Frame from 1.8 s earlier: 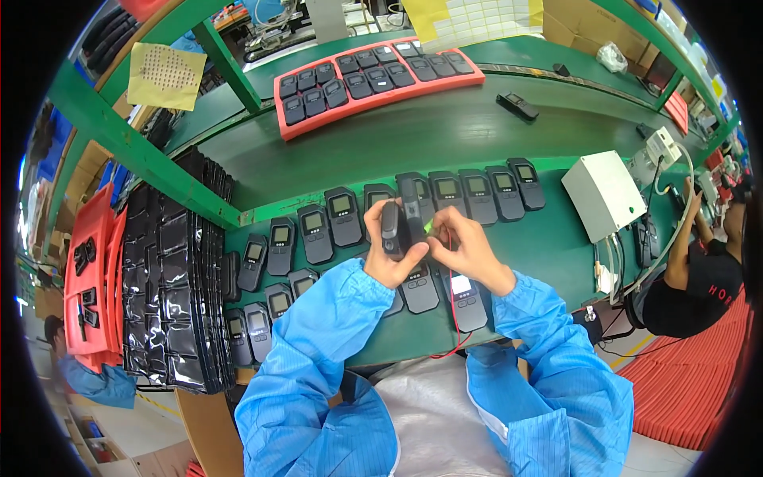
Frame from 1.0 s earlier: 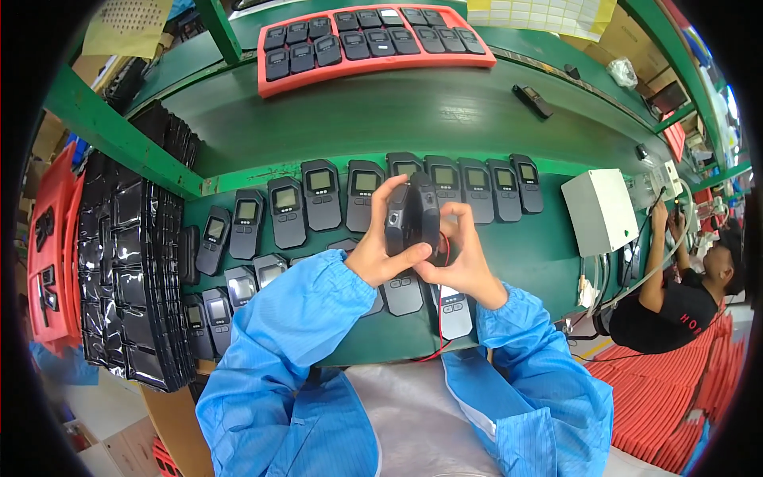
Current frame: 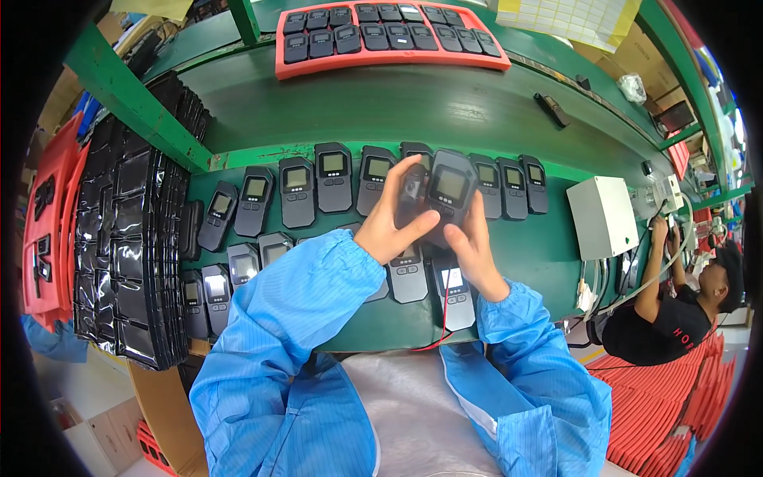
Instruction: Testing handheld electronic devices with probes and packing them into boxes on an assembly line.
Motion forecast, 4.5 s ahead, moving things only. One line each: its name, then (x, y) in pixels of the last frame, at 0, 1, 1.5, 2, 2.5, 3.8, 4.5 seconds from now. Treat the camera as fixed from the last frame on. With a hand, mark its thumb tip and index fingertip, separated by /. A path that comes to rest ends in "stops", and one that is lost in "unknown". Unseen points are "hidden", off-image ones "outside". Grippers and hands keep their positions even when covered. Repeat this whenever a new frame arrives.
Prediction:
dark gray handheld tester: (412, 197) (505, 250) (504, 258) stops
dark gray handheld tester: (448, 197) (544, 275) (535, 251) (541, 263) stops
dark gray handheld tester: (454, 293) (454, 293) (454, 293) (442, 290) (467, 295) (384, 87) (389, 121)
yellow and green battery probes with red wire: hidden hidden hidden hidden hidden (420, 277) (405, 316)
left hand: (437, 217)/(417, 155) (519, 242)/(504, 198) (450, 297)/(462, 256) (455, 277)/(463, 248) (487, 264)/(491, 244) (379, 110)/(372, 78) (496, 290)/(518, 253)
right hand: (446, 221)/(460, 181) (551, 282)/(554, 266) (540, 252)/(559, 235) (478, 275)/(435, 282) (488, 294)/(455, 277) (418, 297)/(424, 268) (404, 324)/(404, 309)

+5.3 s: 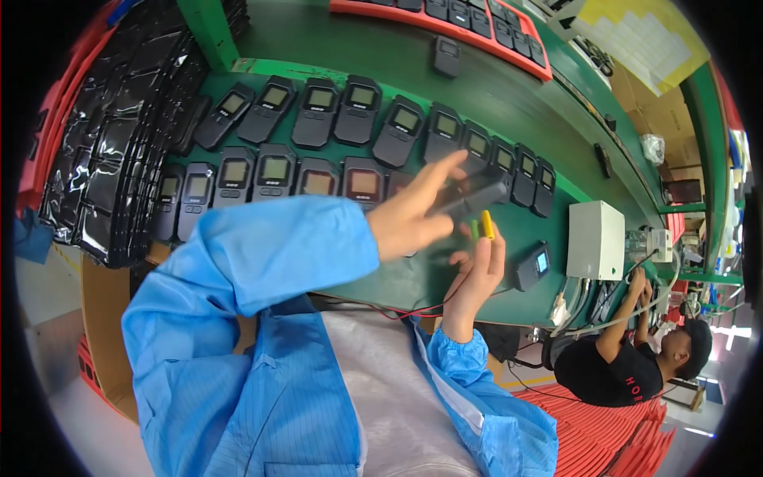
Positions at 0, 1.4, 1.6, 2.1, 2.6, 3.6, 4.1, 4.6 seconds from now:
dark gray handheld tester: (472, 197) (263, 227) (277, 231) (287, 306) (296, 336) (447, 254) (438, 254) (451, 268)
yellow and green battery probes with red wire: (485, 225) (313, 238) (320, 252) (335, 266) hidden hidden hidden hidden
glossy black plastic packing tray: hidden (152, 326) (152, 326) (152, 326) (152, 326) (153, 287) (87, 310) (137, 128)
left hand: (445, 229)/(468, 167) (310, 248)/(297, 184) (305, 250)/(301, 183) (317, 315)/(295, 223) (344, 326)/(299, 259) (182, 301)/(174, 296) (87, 351)/(82, 347) (140, 87)/(129, 91)
right hand: (475, 239)/(481, 220) (338, 264)/(329, 235) (338, 266)/(331, 245) (337, 293)/(344, 270) (329, 326)/(341, 302) (433, 259)/(450, 238) (429, 260)/(444, 241) (429, 271)/(446, 249)

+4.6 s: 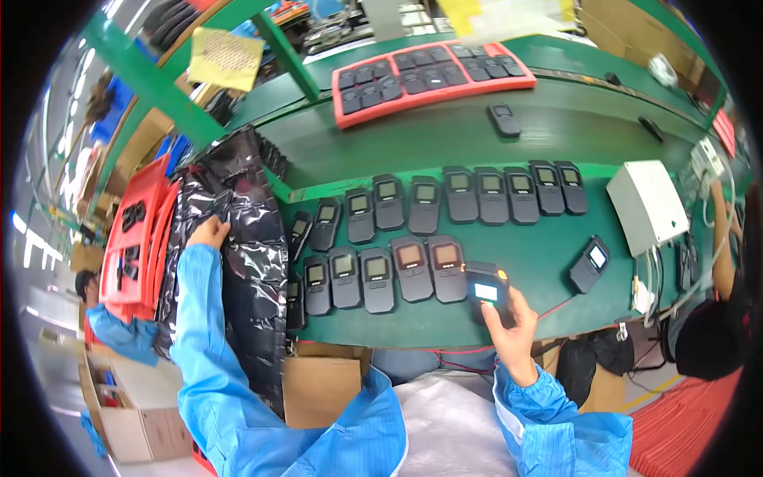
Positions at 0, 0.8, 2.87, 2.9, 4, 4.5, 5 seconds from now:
dark gray handheld tester: (488, 296) (474, 291) (459, 283) (459, 283) (459, 283) (485, 281) (487, 276)
dark gray handheld tester: (589, 265) (589, 265) (589, 265) (589, 265) (538, 258) (516, 262) (513, 263)
glossy black plastic packing tray: (232, 256) (208, 242) (211, 223) stops
left hand: (223, 226)/(215, 230) (282, 211)/(254, 189) (239, 223)/(232, 211) (238, 221)/(231, 209) (399, 278)/(409, 252) (491, 321)/(496, 261) unknown
right hand: (487, 307)/(496, 284) (482, 309)/(491, 287) (520, 277)/(532, 248) (533, 268)/(546, 240) (533, 270)/(552, 235) (509, 278)/(537, 237) (510, 273)/(526, 239)

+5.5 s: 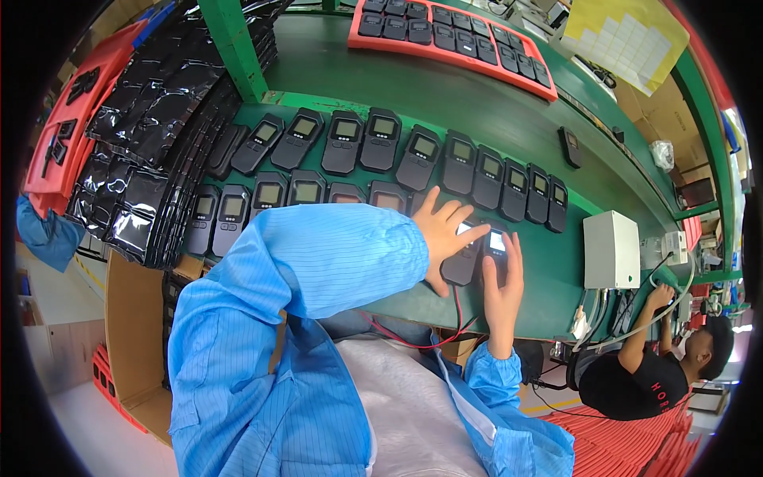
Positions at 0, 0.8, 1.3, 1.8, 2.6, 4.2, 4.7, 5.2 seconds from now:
dark gray handheld tester: (463, 250) (384, 197) (376, 189) (378, 171) (378, 172) (377, 173) (377, 174) hidden
dark gray handheld tester: (496, 254) (483, 253) (471, 254) (429, 150) (422, 159) stops
dark gray handheld tester: (379, 140) (379, 140) (384, 126) (387, 114) stops
left hand: (440, 294)/(483, 227) (381, 239)/(411, 169) (381, 232)/(395, 168) (379, 208)/(386, 160) (397, 146)/(395, 146) (395, 153)/(397, 151) (394, 152)/(397, 150) unknown
right hand: (489, 260)/(506, 236) (469, 267)/(510, 231) (469, 249)/(496, 209) (438, 140)/(443, 122) (428, 154)/(436, 131) stops

